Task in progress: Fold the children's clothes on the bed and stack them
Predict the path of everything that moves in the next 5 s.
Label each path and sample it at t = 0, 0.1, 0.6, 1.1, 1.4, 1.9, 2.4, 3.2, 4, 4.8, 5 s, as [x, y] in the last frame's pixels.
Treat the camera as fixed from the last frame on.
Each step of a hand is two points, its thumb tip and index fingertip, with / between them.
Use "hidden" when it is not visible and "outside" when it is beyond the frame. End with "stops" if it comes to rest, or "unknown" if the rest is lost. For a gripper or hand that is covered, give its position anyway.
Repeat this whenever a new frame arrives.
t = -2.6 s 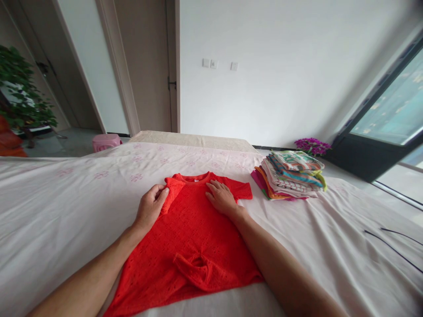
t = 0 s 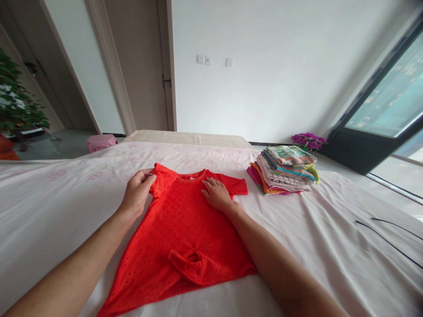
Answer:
red child's T-shirt: [185, 227] [185, 227] [197, 228] [194, 231] [194, 234] [203, 232] [207, 225] [203, 235] [205, 215] [205, 228] [205, 227]
left hand: [158, 177]/[156, 172] [158, 173]/[157, 169] [198, 182]/[195, 179] [155, 240]/[150, 237] [148, 239]/[147, 242] [182, 247]/[188, 239] [206, 255]/[209, 241] [182, 172]/[181, 173] [195, 193]/[196, 181] [197, 194]/[195, 181] [198, 196]/[196, 181]
right hand: [202, 191]/[202, 181] [202, 191]/[202, 181] [203, 190]/[202, 182] [204, 190]/[202, 182] [206, 195]/[204, 182] [199, 182]/[204, 178] [213, 176]/[209, 173] [176, 225]/[172, 205] [167, 257]/[159, 252] [210, 196]/[211, 195] [216, 197]/[218, 197]

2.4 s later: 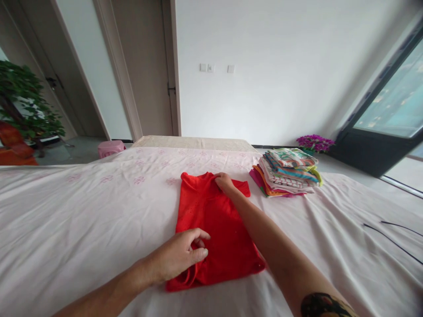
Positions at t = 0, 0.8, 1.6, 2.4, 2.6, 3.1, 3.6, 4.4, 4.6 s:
red child's T-shirt: [210, 225] [206, 236] [208, 217] [208, 229] [208, 228] [208, 228] [211, 229] [207, 226] [206, 229]
left hand: [208, 252]/[211, 240] [186, 175]/[185, 176] [198, 195]/[199, 184] [201, 196]/[199, 183] [202, 198]/[200, 184] [202, 199]/[200, 185] [210, 209]/[213, 194] [201, 188]/[198, 181] [194, 186]/[192, 177]
right hand: [215, 178]/[212, 175] [180, 224]/[177, 206] [172, 253]/[165, 248] [213, 198]/[214, 197] [219, 199]/[221, 199] [203, 194]/[205, 182] [240, 182]/[243, 179] [209, 178]/[206, 176] [211, 183]/[211, 181]

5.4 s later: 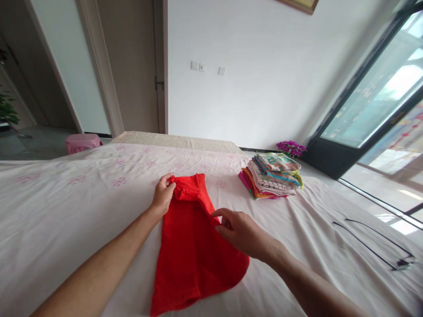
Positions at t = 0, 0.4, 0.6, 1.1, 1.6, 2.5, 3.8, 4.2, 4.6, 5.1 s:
red child's T-shirt: [192, 236] [189, 237] [187, 236] [188, 234] [189, 235] [190, 237] [188, 239] [188, 217] stops
left hand: [177, 183]/[174, 174] [181, 189]/[175, 175] [173, 190]/[172, 176] [183, 190]/[188, 190] [187, 195]/[183, 201] [183, 202]/[185, 190] [159, 285]/[170, 287] [174, 219]/[171, 223] [171, 221]/[163, 234] [157, 253]/[170, 240]
right hand: [221, 230]/[212, 218] [222, 266]/[203, 233] [215, 289]/[198, 273] [205, 274]/[199, 271] [190, 190]/[185, 184] [192, 197]/[193, 183] [222, 278]/[208, 274] [209, 215]/[208, 217] [210, 217]/[208, 214] [215, 244]/[204, 232]

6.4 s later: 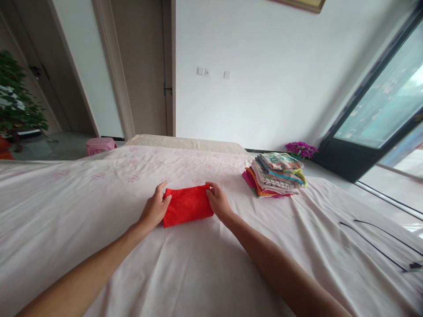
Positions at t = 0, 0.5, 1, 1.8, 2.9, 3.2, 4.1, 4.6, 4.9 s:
left hand: [170, 195]/[167, 185] [181, 196]/[184, 186] [190, 210]/[189, 194] [178, 200]/[172, 188] [174, 199]/[169, 193] [173, 199]/[170, 193] [173, 198]/[171, 192] [172, 194]/[165, 185] [174, 193]/[168, 186]
right hand: [208, 192]/[206, 185] [207, 191]/[207, 182] [194, 200]/[193, 191] [197, 198]/[196, 190] stops

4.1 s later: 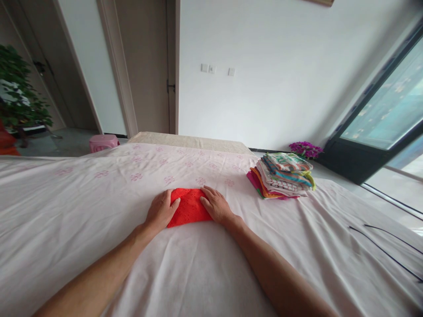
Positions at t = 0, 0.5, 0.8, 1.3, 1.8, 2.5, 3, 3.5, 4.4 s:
left hand: [177, 198]/[175, 191] [175, 194]/[168, 184] [178, 192]/[172, 185] [181, 192]/[177, 182] [178, 194]/[176, 182] [177, 193]/[174, 182] [178, 196]/[175, 185] [178, 197]/[176, 187] [177, 199]/[178, 190]
right hand: [202, 198]/[200, 189] [202, 197]/[200, 189] [202, 198]/[200, 189] [204, 195]/[211, 181] [203, 194]/[206, 181] [208, 200]/[203, 190] [210, 201]/[202, 193] [209, 202]/[204, 197] [206, 201]/[201, 198]

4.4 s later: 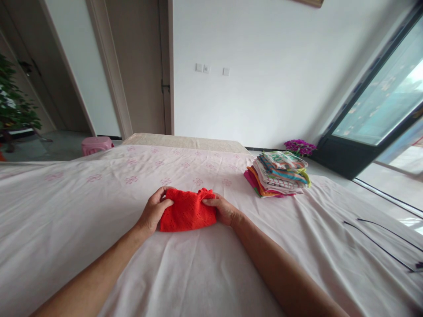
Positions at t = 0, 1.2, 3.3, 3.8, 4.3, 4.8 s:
red child's T-shirt: [188, 210] [211, 182] [285, 163] [293, 160] stops
left hand: [174, 201]/[175, 192] [165, 196]/[166, 189] [168, 198]/[169, 196] [167, 198]/[170, 196] [166, 198]/[169, 195] [173, 204]/[173, 193]
right hand: [203, 202]/[198, 199] [226, 173]/[224, 172] [270, 155]/[270, 155] [275, 150]/[270, 147] [222, 210]/[219, 198] [224, 208]/[221, 198]

